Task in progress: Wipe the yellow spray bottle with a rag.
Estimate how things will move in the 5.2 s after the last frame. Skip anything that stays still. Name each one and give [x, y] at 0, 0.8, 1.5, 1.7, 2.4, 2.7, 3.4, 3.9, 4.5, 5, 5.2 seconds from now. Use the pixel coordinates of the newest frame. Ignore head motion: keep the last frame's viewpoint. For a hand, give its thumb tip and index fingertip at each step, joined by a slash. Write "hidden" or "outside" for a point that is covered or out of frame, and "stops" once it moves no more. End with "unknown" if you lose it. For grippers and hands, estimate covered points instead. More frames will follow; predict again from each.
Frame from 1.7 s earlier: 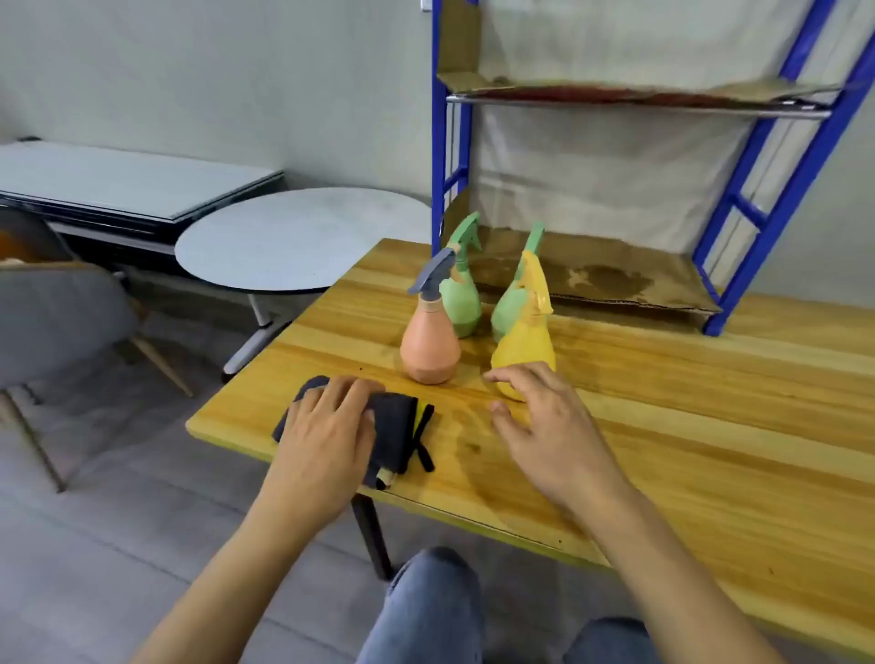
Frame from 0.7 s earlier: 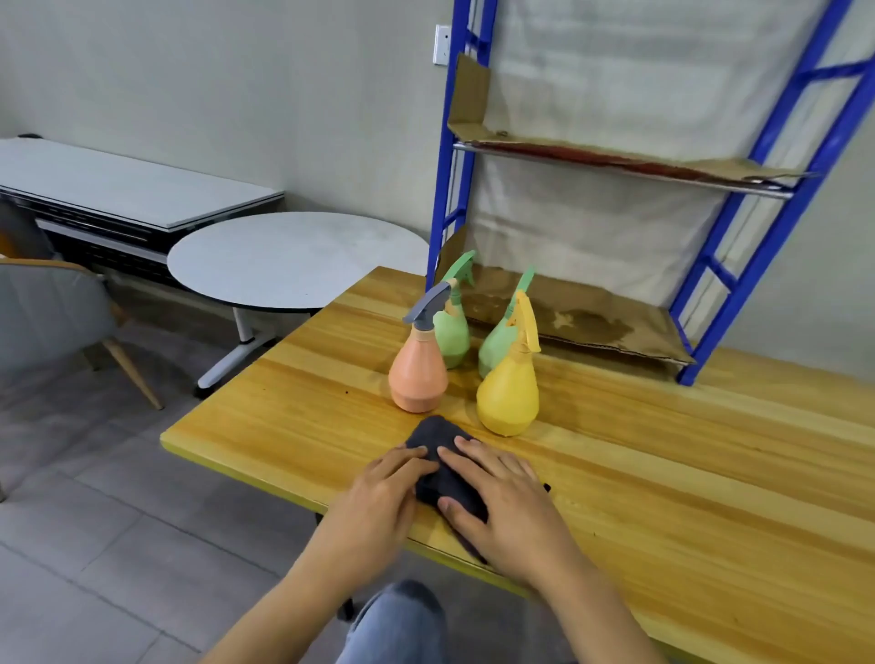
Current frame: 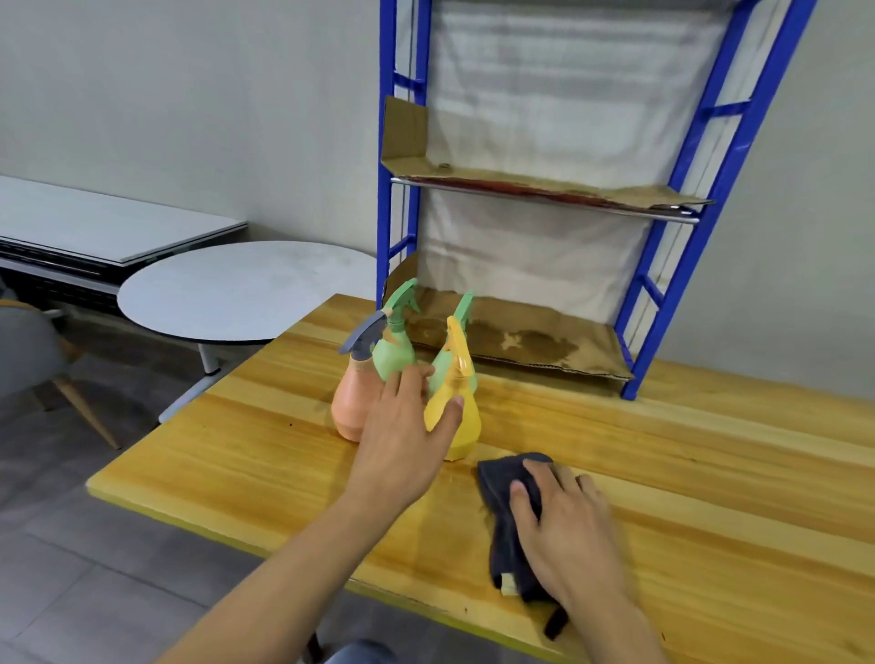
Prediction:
dark gray rag: [509, 513] [539, 444] [488, 414] [529, 423] [416, 387] [418, 365] [452, 354] [495, 372] [489, 404] [512, 464] [518, 469]
yellow spray bottle: [455, 404] [447, 438] [444, 443] [445, 438] [451, 448] [453, 444] [453, 441] [452, 440] [449, 435] [453, 428] [455, 436]
left hand: [463, 391]/[437, 364] [450, 377]/[460, 377] [452, 380]/[457, 374] [455, 379]/[462, 371] [463, 459]/[431, 411] [461, 460]/[430, 405] [461, 461]/[431, 401] [462, 464]/[434, 405] [463, 464]/[432, 408] [471, 454]/[434, 409] [452, 419]/[444, 387]
right hand: [514, 487]/[519, 463] [567, 418]/[546, 423] [482, 402]/[489, 393] [533, 408]/[536, 402] [408, 396]/[424, 368] [396, 338]/[426, 349] [456, 313]/[458, 331] [524, 328]/[493, 350] [515, 354]/[497, 386] [497, 480]/[522, 460] [514, 489]/[524, 452]

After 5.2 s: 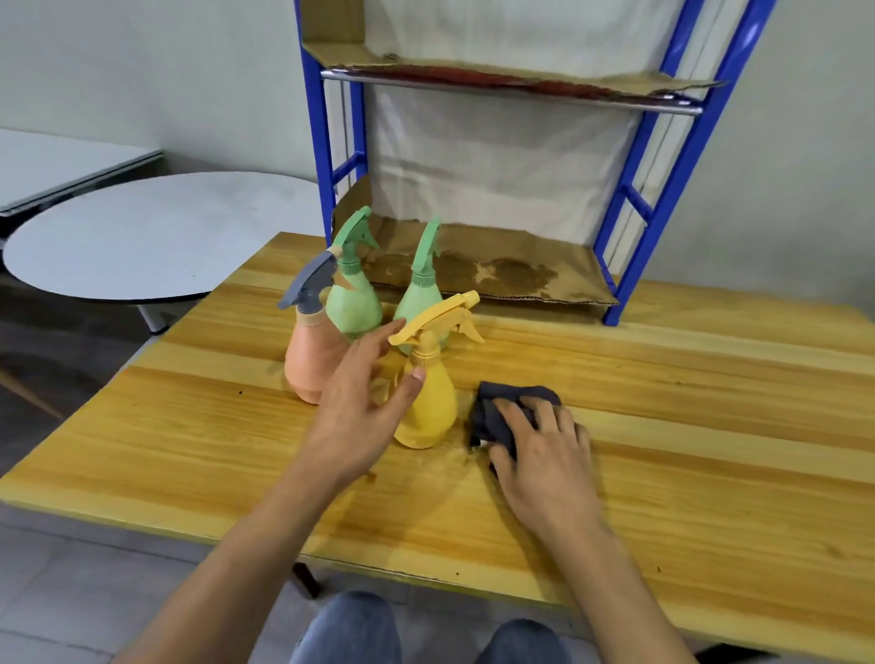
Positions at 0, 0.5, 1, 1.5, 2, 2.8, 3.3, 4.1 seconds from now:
dark gray rag: [500, 416] [440, 384] [454, 386] [454, 386] [467, 407] [482, 387] [471, 410] [473, 406]
left hand: [423, 375]/[411, 337] [416, 381]/[420, 374] [431, 375]/[427, 364] [431, 375]/[426, 363] [443, 372]/[417, 345] [435, 392]/[435, 352] [442, 396]/[424, 347] [442, 395]/[427, 348]
right hand: [497, 438]/[505, 397] [441, 377]/[447, 334] [457, 393]/[452, 347] [454, 391]/[452, 347] [469, 426]/[470, 376] [476, 376]/[472, 336] [476, 433]/[478, 373] [481, 412]/[475, 362]

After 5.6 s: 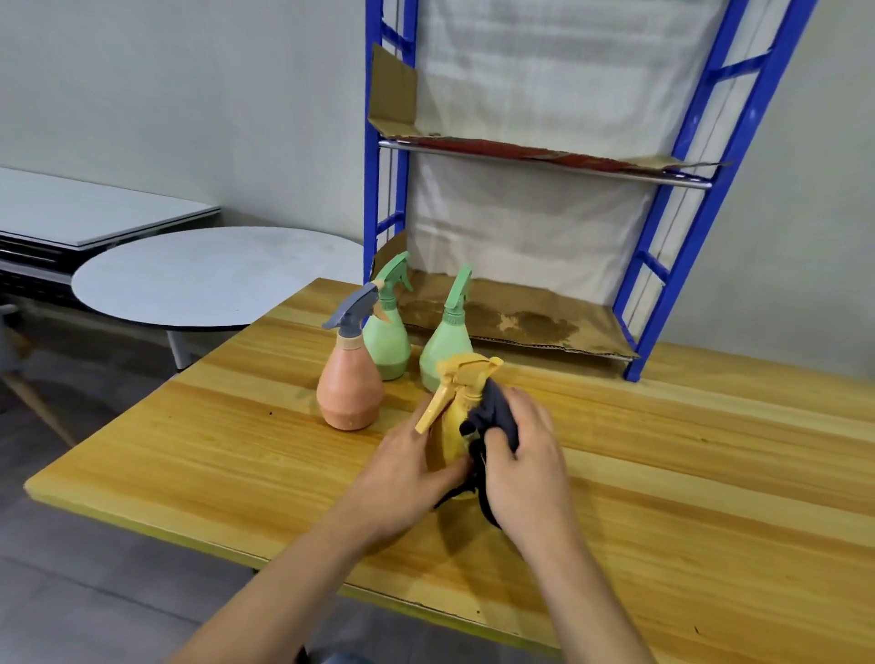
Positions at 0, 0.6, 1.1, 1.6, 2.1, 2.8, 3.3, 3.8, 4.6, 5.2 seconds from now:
dark gray rag: [489, 424] [492, 421] [492, 435] [499, 434] [507, 458] [481, 424] [491, 434] [494, 449] [507, 457] [507, 476]
yellow spray bottle: [459, 418] [459, 416] [462, 421] [466, 424] [464, 414] [463, 410] [464, 420] [466, 425] [470, 428] [463, 436]
left hand: [470, 452]/[464, 399] [467, 446]/[461, 399] [465, 445]/[456, 395] [476, 449]/[459, 394] [486, 431]/[436, 397] [461, 442]/[462, 408] [475, 439]/[462, 399] [479, 438]/[461, 400] [477, 468]/[457, 391] [466, 463]/[445, 409]
right hand: [496, 424]/[495, 380] [492, 431]/[494, 382] [494, 452]/[492, 398] [502, 452]/[496, 401] [512, 472]/[511, 423] [490, 437]/[497, 389] [496, 456]/[494, 407] [505, 469]/[499, 420] [512, 479]/[509, 432] [513, 502]/[513, 450]

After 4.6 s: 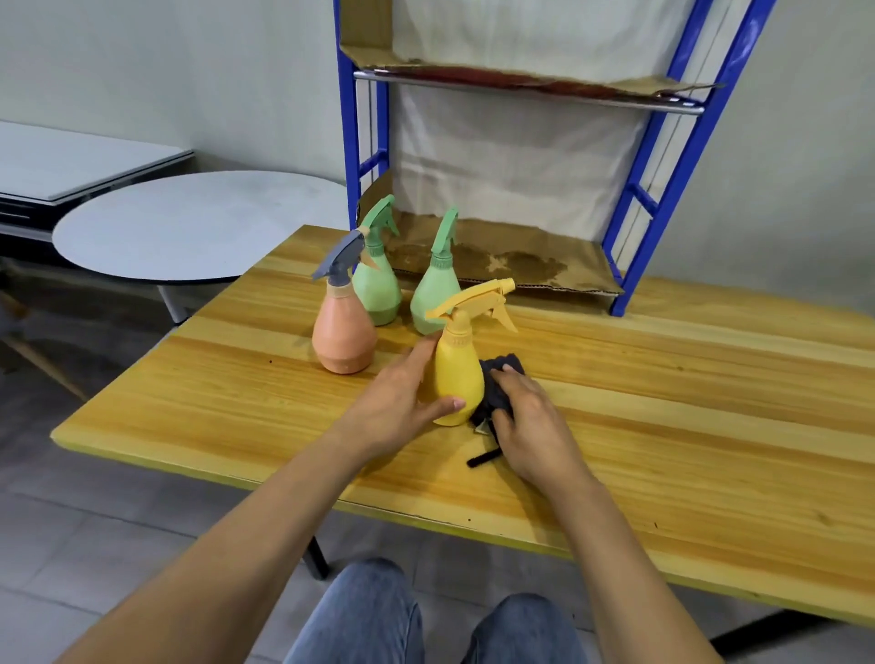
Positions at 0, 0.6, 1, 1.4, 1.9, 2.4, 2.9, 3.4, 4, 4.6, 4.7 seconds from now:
dark gray rag: [494, 390] [494, 408] [501, 399] [490, 413] [508, 396] [497, 405] [503, 398] [492, 414] [508, 333] [495, 307] [489, 308]
yellow spray bottle: [458, 366] [452, 376] [459, 380] [470, 357] [465, 382] [469, 363] [466, 370] [467, 352] [461, 364] stops
left hand: [466, 401]/[445, 332] [454, 396]/[434, 349] [465, 412]/[453, 353] [486, 383]/[451, 334] [464, 409]/[458, 344] [480, 389]/[450, 341] [471, 397]/[452, 335] [488, 377]/[439, 340] [466, 372]/[456, 332] [465, 368]/[446, 321] [465, 368]/[447, 321]
right hand: [499, 410]/[495, 368] [499, 429]/[499, 384] [506, 416]/[497, 372] [491, 439]/[506, 396] [512, 414]/[504, 373] [499, 431]/[511, 387] [508, 414]/[507, 375] [502, 432]/[507, 387] [508, 330]/[513, 307] [504, 305]/[507, 273] [501, 308]/[498, 280]

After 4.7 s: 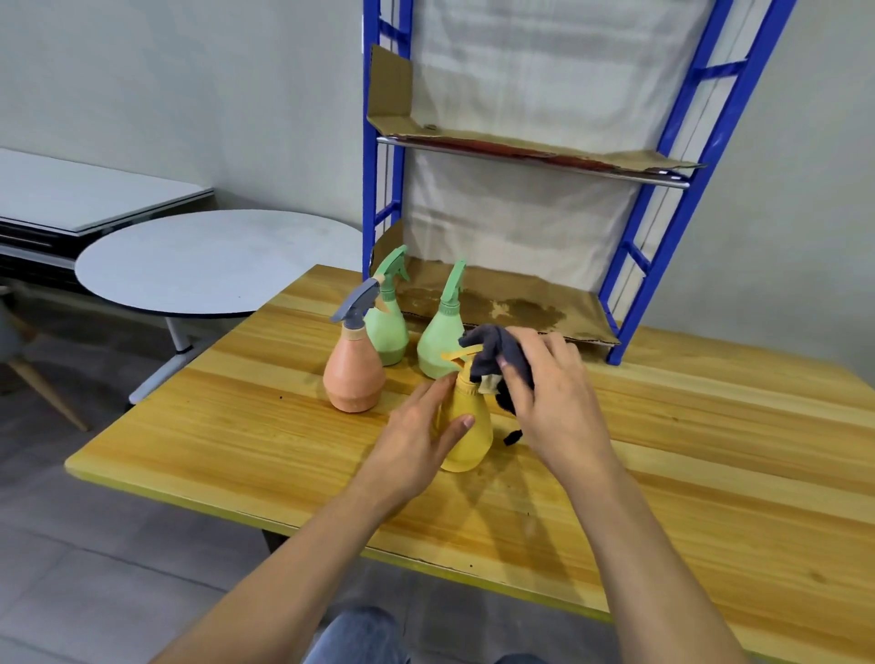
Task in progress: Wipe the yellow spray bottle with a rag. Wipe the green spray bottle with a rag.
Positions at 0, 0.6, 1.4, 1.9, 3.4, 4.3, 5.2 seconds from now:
dark gray rag: [496, 359] [516, 430] [510, 456] [565, 464] [557, 417] [547, 419] [554, 405]
yellow spray bottle: [465, 416] [472, 415] [497, 408] [521, 414] [625, 341] stops
green spray bottle: [443, 333] [443, 333] [443, 333] [443, 333] [443, 333] [467, 378] [481, 430]
left hand: [471, 414]/[455, 367] [484, 416]/[462, 369] [495, 437]/[470, 368] [505, 442]/[474, 380] [490, 331]/[473, 293] [479, 327]/[480, 322] [506, 386]/[506, 364]
right hand: [507, 359]/[505, 333] [511, 443]/[538, 403] [507, 495]/[522, 442] [555, 482]/[563, 445] [548, 435]/[550, 415] [552, 416]/[555, 397] [537, 395]/[546, 373]

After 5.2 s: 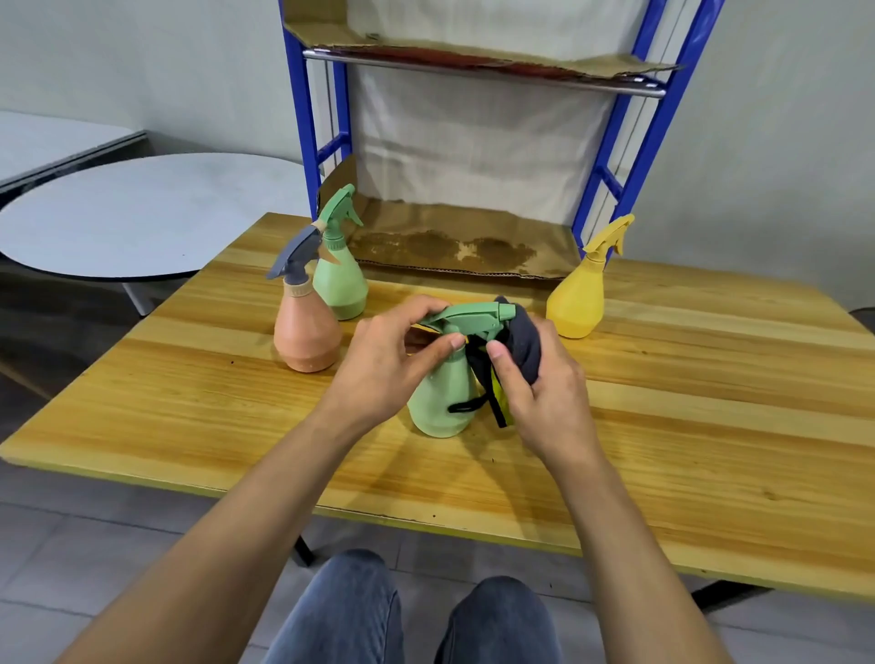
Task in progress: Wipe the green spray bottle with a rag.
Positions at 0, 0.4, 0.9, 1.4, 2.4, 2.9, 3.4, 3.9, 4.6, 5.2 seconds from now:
dark gray rag: [513, 353] [527, 329] [578, 316] [434, 325] [455, 304] [491, 297] [506, 335] [537, 379] [497, 380] [473, 381]
left hand: [460, 337]/[459, 313] [460, 337]/[458, 316] [462, 350]/[446, 304] [460, 426]/[432, 354] [457, 424]/[425, 353] [457, 424]/[427, 353] [456, 424]/[424, 352] [458, 425]/[424, 351] [444, 361]/[439, 330] [447, 359]/[442, 327]
right hand: [494, 345]/[505, 320] [524, 324]/[535, 299] [569, 309]/[589, 270] [417, 349]/[403, 304] [429, 298]/[470, 293] [484, 268]/[489, 285] [517, 293]/[499, 305] [537, 355]/[561, 354] [499, 381]/[512, 351] [474, 377]/[474, 334]

